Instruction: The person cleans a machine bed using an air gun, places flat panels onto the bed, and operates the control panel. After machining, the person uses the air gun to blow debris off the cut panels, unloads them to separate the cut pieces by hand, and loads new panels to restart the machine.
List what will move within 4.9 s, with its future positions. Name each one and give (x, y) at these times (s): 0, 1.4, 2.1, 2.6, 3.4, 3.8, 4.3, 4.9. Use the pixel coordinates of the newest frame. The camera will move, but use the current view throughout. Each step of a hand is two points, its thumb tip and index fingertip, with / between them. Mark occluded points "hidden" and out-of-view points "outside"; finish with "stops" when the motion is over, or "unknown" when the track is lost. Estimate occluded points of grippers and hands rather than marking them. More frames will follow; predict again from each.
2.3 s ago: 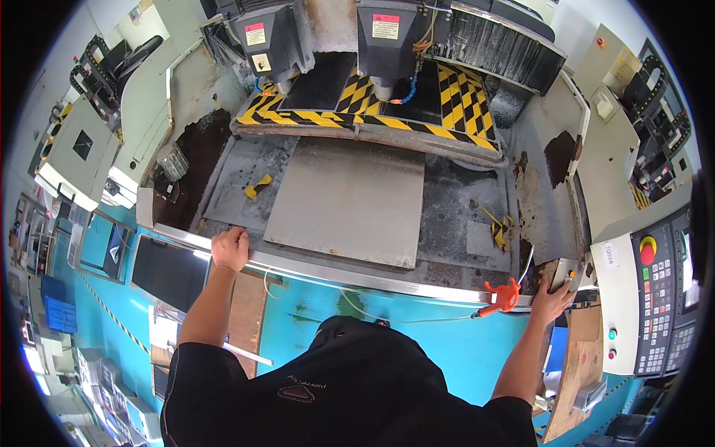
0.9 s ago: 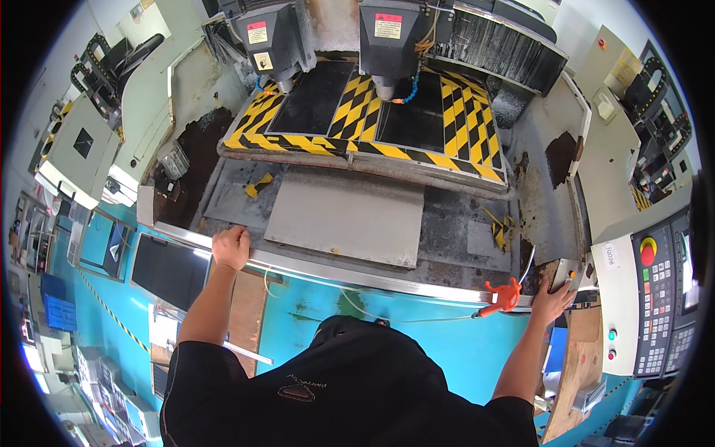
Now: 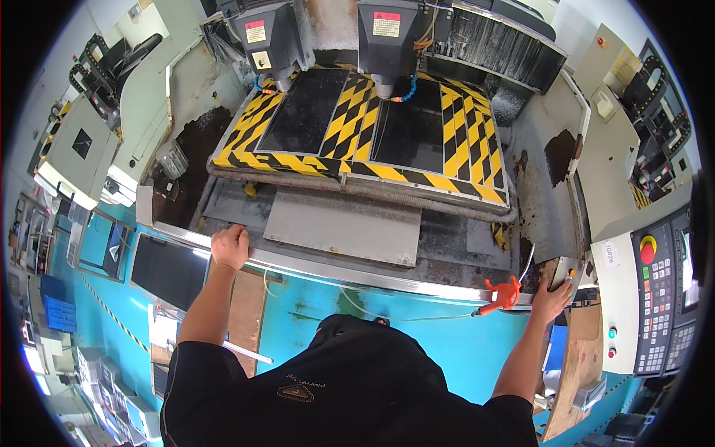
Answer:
left hand: (244, 232)/(243, 232) (247, 224)/(246, 225) (248, 220)/(247, 221) (248, 221)/(247, 223) (249, 219)/(248, 220) (249, 219)/(248, 220) stops

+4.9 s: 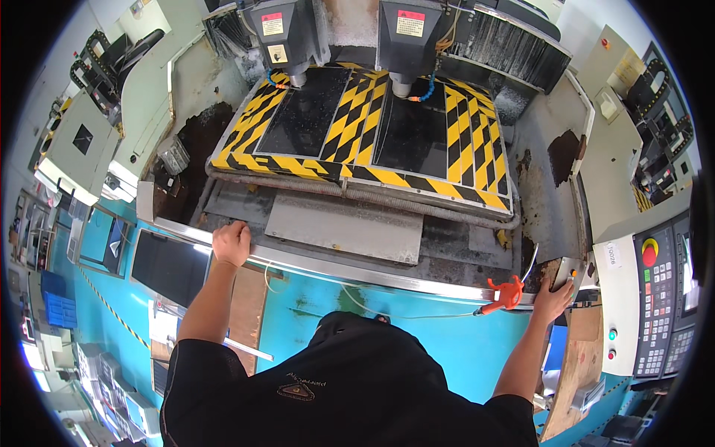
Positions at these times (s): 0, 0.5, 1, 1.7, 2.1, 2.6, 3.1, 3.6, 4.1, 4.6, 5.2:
left hand: (245, 229)/(245, 230) (247, 227)/(246, 228) (246, 230)/(245, 231) (245, 237)/(244, 237) (245, 238)/(244, 238) (245, 241)/(244, 242) (244, 245)/(243, 245) (244, 248)/(242, 247) stops

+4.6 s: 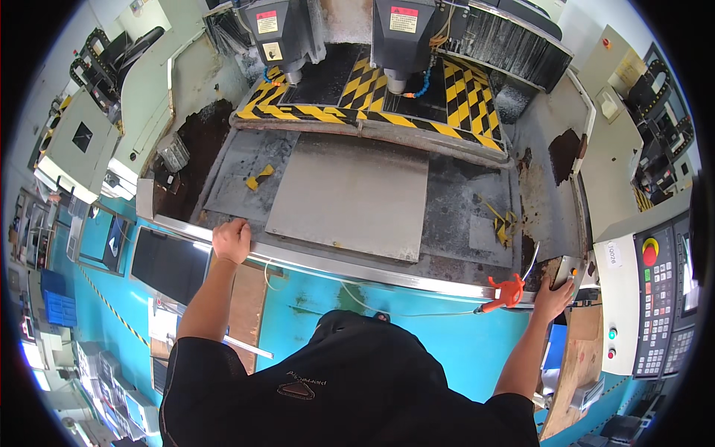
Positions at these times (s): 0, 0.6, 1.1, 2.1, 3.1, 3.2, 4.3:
left hand: (247, 225)/(246, 225) (245, 225)/(245, 225) (246, 223)/(245, 224) (247, 218)/(247, 219) (250, 215)/(249, 217) (250, 215)/(249, 217) (282, 266)/(273, 253)

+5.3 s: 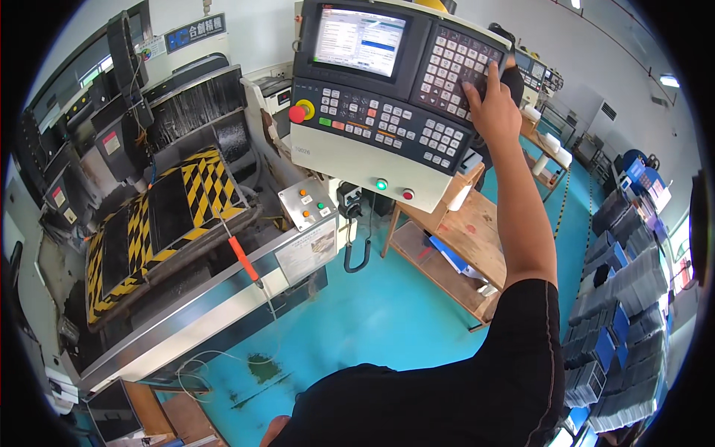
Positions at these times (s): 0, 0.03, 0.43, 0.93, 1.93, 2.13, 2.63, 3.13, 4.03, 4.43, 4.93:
orange air gun: (242, 257) (242, 257) (242, 257) (242, 257) (242, 257) (242, 257) (239, 252) (123, 276) (81, 306) (85, 301) (86, 268)
left hand: (294, 420)/(293, 420) (294, 420)/(293, 420) (288, 421)/(285, 422) (294, 424)/(295, 427) (292, 438)/(294, 439) (263, 441)/(267, 443) (227, 427)/(232, 429) (203, 405)/(207, 406) (110, 349)/(119, 343) (118, 331)/(118, 321) (125, 335)/(124, 326)
right hand: (468, 89)/(495, 68) (470, 89)/(497, 67) (456, 132)/(489, 104) (417, 291)/(417, 281) (350, 337)/(353, 334) (328, 311)/(334, 305) (274, 255)/(288, 257) (189, 281)/(196, 271) (127, 323)/(136, 314) (126, 310)/(139, 304) (113, 272)/(124, 269)

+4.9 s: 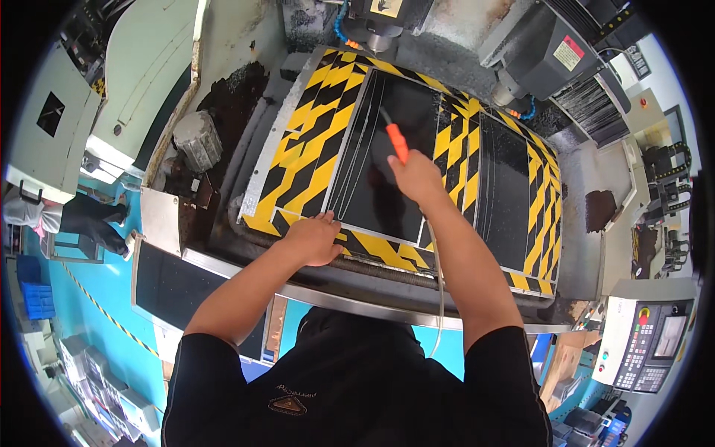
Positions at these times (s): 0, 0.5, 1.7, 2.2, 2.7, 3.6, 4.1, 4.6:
orange air gun: (398, 142) (418, 144) (454, 138) (431, 132) (427, 204) (469, 279) (526, 324) (526, 331)
left hand: (339, 248)/(335, 224) (339, 248)/(335, 225) (337, 242)/(333, 220) (337, 242)/(331, 222) (338, 241)/(331, 222) (324, 209)/(319, 203) (295, 187)/(294, 191) (296, 183)/(291, 191)
right hand: (393, 157)/(409, 165) (410, 157)/(425, 165) (431, 155)/(439, 169) (426, 143)/(436, 155) (427, 213)/(437, 220) (451, 290)/(461, 296) (501, 328)/(509, 320) (571, 301)/(579, 296)

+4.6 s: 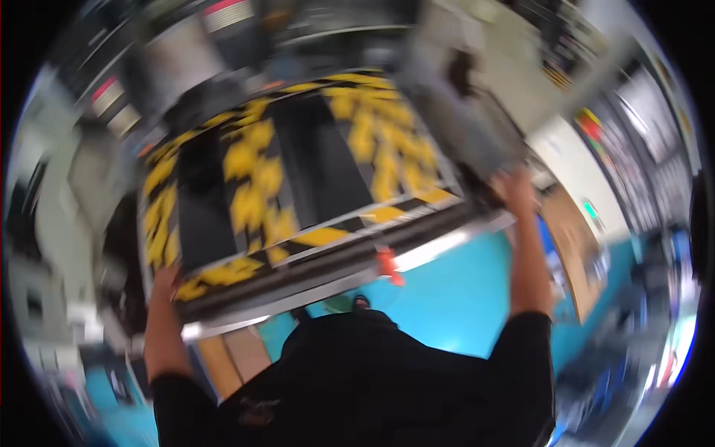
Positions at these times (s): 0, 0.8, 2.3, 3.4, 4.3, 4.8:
orange air gun: (388, 265) (388, 265) (388, 265) (330, 288) outside outside
glossy black cut panel: (204, 201) (200, 204) (138, 280) outside outside outside
left hand: (180, 262)/(179, 269) (189, 265)/(190, 271) (171, 299)/(191, 294) outside outside outside
right hand: (498, 183)/(504, 171) (263, 253)/(265, 232) (201, 387)/(171, 343) (336, 300)/(318, 286) outside outside

